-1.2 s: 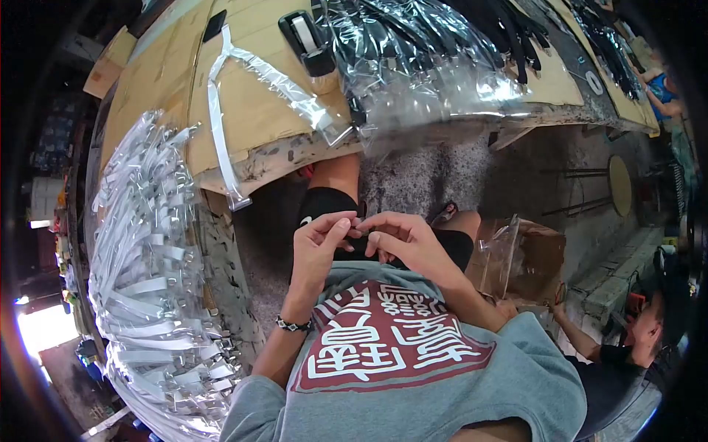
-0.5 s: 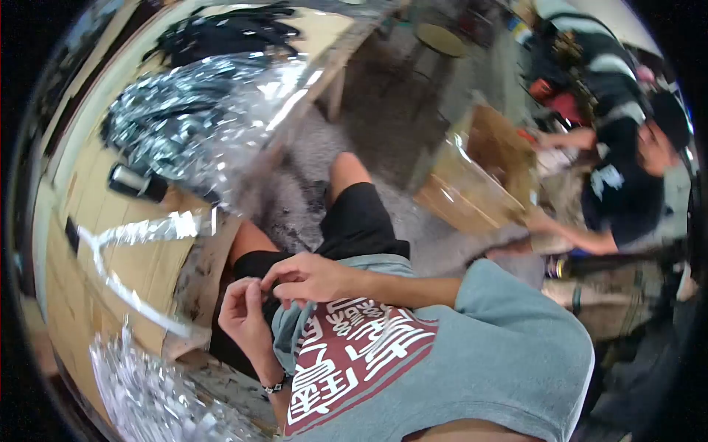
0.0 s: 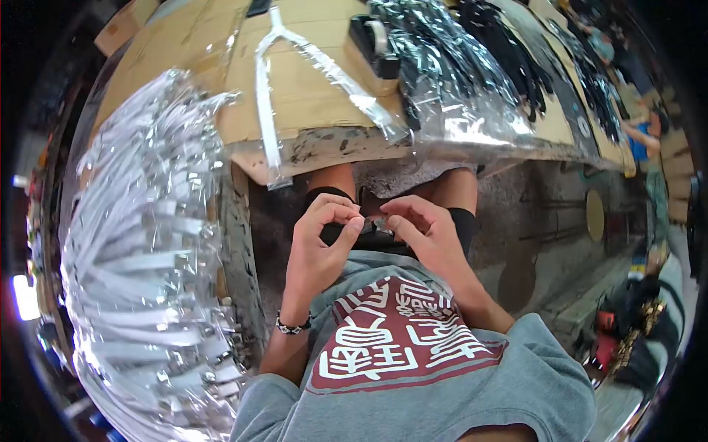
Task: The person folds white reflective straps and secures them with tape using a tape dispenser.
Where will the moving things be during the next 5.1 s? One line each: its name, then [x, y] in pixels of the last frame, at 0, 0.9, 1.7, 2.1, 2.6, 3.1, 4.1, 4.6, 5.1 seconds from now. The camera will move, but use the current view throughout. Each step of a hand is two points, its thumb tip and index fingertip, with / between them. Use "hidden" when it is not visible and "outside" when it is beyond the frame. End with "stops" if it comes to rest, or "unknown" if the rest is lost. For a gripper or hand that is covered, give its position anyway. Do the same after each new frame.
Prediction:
small piece of clear tape: [374, 220] [317, 183] [308, 179] [328, 176] [365, 181] [373, 170] [316, 143] [292, 116] [265, 120]
left hand: [359, 222]/[357, 218] [314, 192]/[309, 189] [306, 181]/[305, 183] [257, 154]/[254, 152] [278, 134]/[260, 144] [270, 128]/[265, 135] [271, 131]/[272, 129] [268, 139]/[278, 133] [271, 146]/[278, 138]
right hand: [392, 221]/[386, 209] [323, 192]/[325, 184] [316, 185]/[319, 182] [334, 171]/[336, 174] [375, 176]/[374, 178] [383, 166]/[380, 168] [323, 132]/[323, 137] [295, 107]/[298, 111] [265, 116]/[270, 118]

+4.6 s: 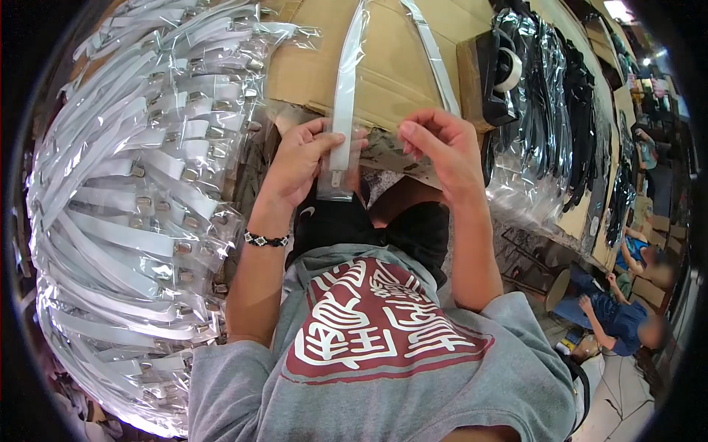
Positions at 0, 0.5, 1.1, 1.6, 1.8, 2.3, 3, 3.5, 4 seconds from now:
small piece of clear tape: [394, 133] [349, 106] [345, 114] [341, 118] [342, 119] [341, 119] hidden hidden hidden
right hand: [406, 127]/[402, 128] [354, 105]/[356, 106] [351, 112]/[353, 113] [348, 114]/[350, 116] [348, 116]/[351, 118] [346, 118]/[349, 113] [342, 113]/[355, 92] [337, 126]/[364, 84] [338, 112]/[362, 79]

